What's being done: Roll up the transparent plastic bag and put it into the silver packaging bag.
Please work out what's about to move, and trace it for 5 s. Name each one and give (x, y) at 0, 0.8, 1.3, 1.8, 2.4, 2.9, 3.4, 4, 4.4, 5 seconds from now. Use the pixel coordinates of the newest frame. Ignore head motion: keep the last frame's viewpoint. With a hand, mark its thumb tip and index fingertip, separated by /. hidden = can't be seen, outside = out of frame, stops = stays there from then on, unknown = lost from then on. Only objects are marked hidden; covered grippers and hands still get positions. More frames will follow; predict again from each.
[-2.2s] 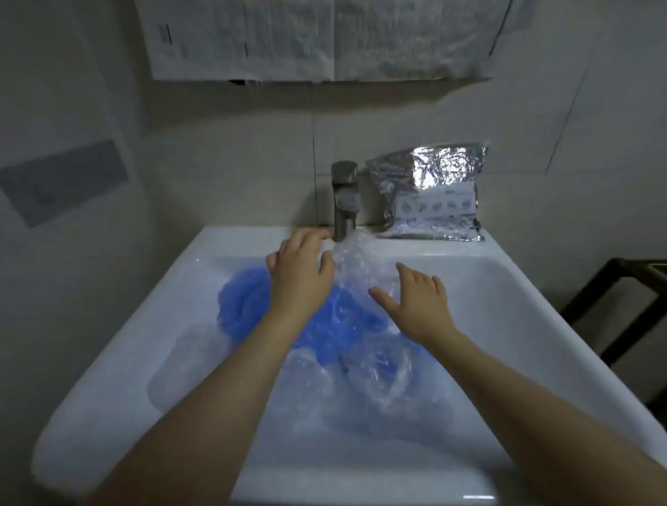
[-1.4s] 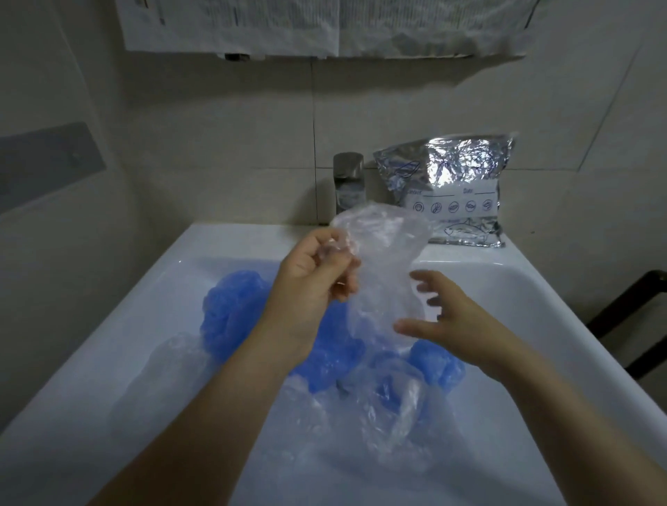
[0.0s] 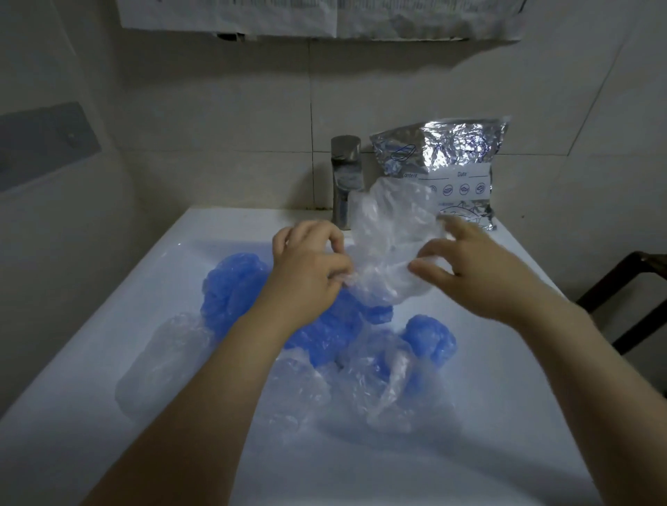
transparent plastic bag: (392, 242) (383, 278) (390, 298) (379, 284) (391, 274) (368, 270) (398, 258) (377, 209) (386, 222) (410, 189)
left hand: (333, 277)/(341, 281) (425, 283)/(386, 227) (365, 278)/(377, 251) (324, 248)/(330, 248) (299, 222)/(293, 247) (316, 230)/(322, 204) (318, 239)/(325, 224) (360, 253)/(373, 253) (363, 251)/(379, 247) (347, 253)/(372, 240)
right hand: (404, 261)/(414, 258) (408, 295)/(393, 284) (415, 298)/(411, 290) (438, 275)/(435, 267) (490, 231)/(462, 237) (435, 257)/(425, 267) (479, 231)/(467, 208) (365, 276)/(362, 283) (392, 259)/(382, 280) (435, 257)/(423, 254)

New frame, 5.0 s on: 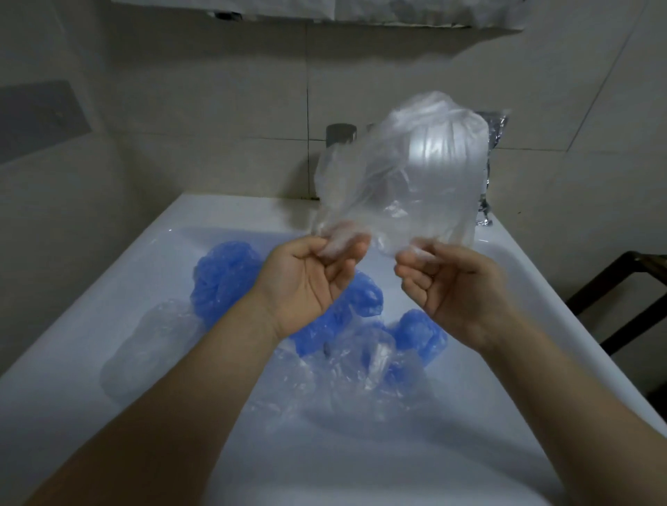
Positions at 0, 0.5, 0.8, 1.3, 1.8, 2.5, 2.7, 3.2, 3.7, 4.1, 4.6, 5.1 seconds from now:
transparent plastic bag: (404, 179) (385, 210) (395, 197) (385, 316) (381, 282) (380, 291) (386, 283) (385, 289) (388, 279) (381, 279) (380, 267) (376, 261)
left hand: (336, 242)/(362, 229) (346, 260)/(352, 262) (342, 258)/(351, 239) (358, 245)/(345, 286) (341, 254)/(342, 237) (354, 253)/(356, 242) (341, 247)/(349, 244) (341, 258)/(366, 254) (353, 274)/(364, 246) (350, 264)/(358, 244) (338, 241)/(352, 225) (352, 258)/(359, 226)
right hand: (425, 248)/(412, 246) (407, 266)/(403, 266) (423, 255)/(422, 240) (405, 271)/(426, 288) (427, 269)/(420, 256) (414, 283)/(418, 269) (432, 258)/(433, 257) (419, 259)/(425, 271) (432, 261)/(435, 258) (413, 278)/(411, 265) (431, 257)/(426, 254) (406, 261)/(417, 258)

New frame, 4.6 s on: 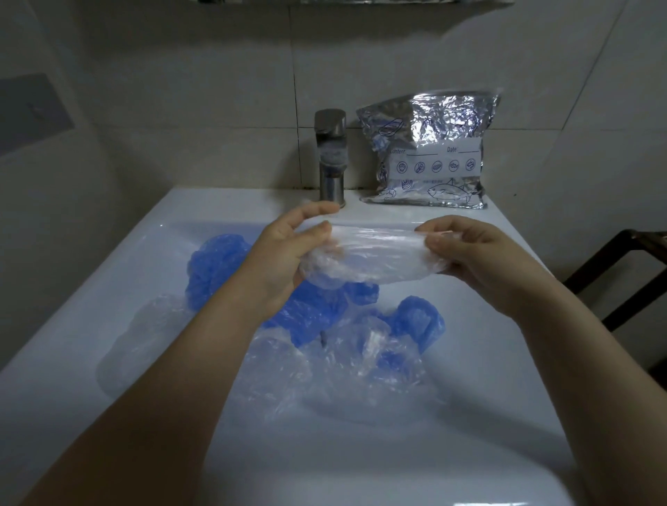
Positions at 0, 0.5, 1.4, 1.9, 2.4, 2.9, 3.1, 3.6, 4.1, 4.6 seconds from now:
transparent plastic bag: (373, 254) (368, 248) (372, 258) (368, 254) (366, 254) (346, 251) (344, 232) (341, 229) (331, 232) (339, 231)
left hand: (330, 229)/(343, 213) (344, 246)/(349, 212) (348, 245)/(354, 235) (351, 259)/(360, 234) (338, 244)/(347, 240) (329, 251)/(340, 232) (317, 210)/(332, 218) (363, 252)/(371, 258) (347, 245)/(356, 251) (357, 250)/(364, 257)
right hand: (424, 242)/(419, 239) (399, 247)/(410, 244) (416, 251)/(413, 252) (386, 255)/(404, 253) (398, 254)/(398, 247) (401, 256)/(399, 275) (372, 255)/(371, 275) (368, 263)/(371, 287) (359, 279)/(365, 262) (362, 282)/(363, 291)

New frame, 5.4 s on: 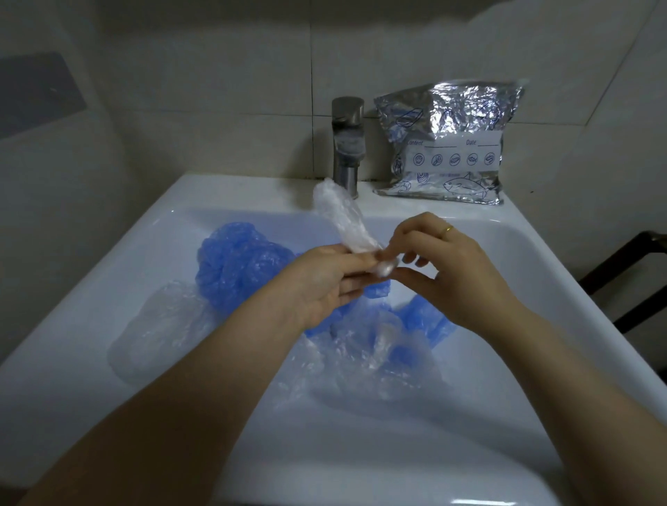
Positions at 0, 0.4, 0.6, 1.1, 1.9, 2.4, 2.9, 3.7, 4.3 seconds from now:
transparent plastic bag: (352, 227) (367, 239) (370, 241) (371, 242) (406, 285) (410, 280) (416, 289) (377, 244) (385, 257)
left hand: (387, 260)/(389, 255) (364, 234)/(373, 245) (371, 240)/(378, 250) (375, 239)/(388, 252) (395, 301)/(405, 277) (388, 279)/(403, 270) (403, 303)/(430, 273) (380, 248)/(387, 237) (382, 252)/(384, 253)
right hand: (385, 267)/(383, 255) (386, 279)/(380, 275) (378, 273)/(380, 276) (373, 289)/(373, 261) (411, 253)/(416, 253) (422, 259)/(405, 267) (423, 273)/(429, 281) (387, 261)/(386, 255) (382, 260)/(399, 253)

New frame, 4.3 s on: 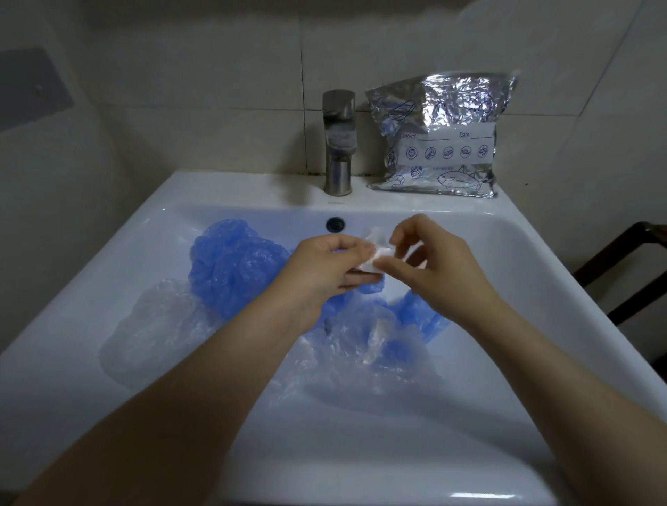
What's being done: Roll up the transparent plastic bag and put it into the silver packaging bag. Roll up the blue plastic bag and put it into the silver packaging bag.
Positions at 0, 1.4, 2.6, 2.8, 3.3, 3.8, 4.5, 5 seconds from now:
transparent plastic bag: (377, 252) (377, 259) (460, 110) (486, 65) (435, 93) hidden hidden hidden
silver foil packaging bag: (441, 135) (441, 135) (445, 137) (444, 131) (443, 134) (444, 146) (463, 157) (461, 180)
blue plastic bag: (416, 319) (416, 319) (416, 319) (416, 319) (416, 319) (416, 319) (436, 293) (370, 285)
left hand: (375, 247)/(377, 248) (382, 274)/(382, 262) (424, 120)/(420, 89) (413, 107)/(414, 99) (424, 99)/(411, 103) (430, 75)/(421, 89) (425, 126)/(419, 117) (370, 240)/(365, 240)
right hand: (374, 256)/(392, 248) (376, 259)/(370, 258) (457, 117)/(460, 129) (480, 67)/(486, 69) (448, 85)/(441, 73) (467, 77)/(452, 72) (419, 241)/(411, 247) (402, 238)/(388, 219)

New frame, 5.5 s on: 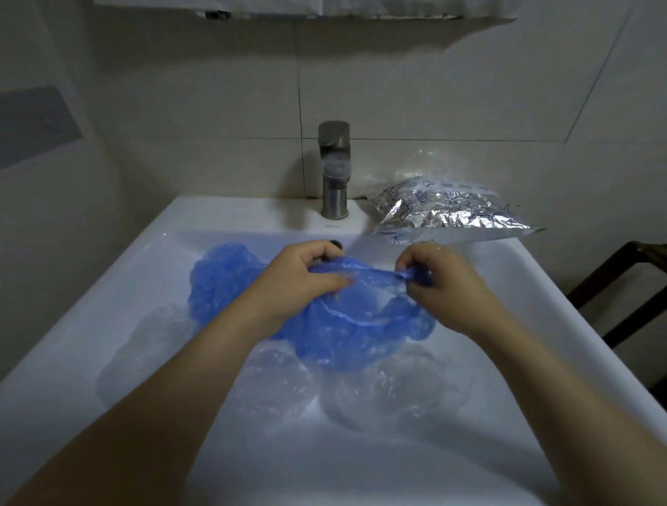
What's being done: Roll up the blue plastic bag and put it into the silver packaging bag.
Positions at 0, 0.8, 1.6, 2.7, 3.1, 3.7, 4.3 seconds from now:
blue plastic bag: (360, 316) (360, 285) (372, 269) (357, 267) (372, 255) (448, 181) (346, 203)
left hand: (349, 281)/(351, 269) (296, 253)/(312, 257) (322, 241)/(333, 255) (289, 215)/(309, 220) (279, 204)/(318, 215) (340, 186)/(371, 219) (316, 215)/(334, 219)
right hand: (406, 284)/(393, 275) (410, 273)/(429, 289) (445, 246)/(411, 238) (405, 274)/(399, 261) (452, 220)/(435, 220) (456, 202)/(419, 176) (377, 227)/(386, 232)

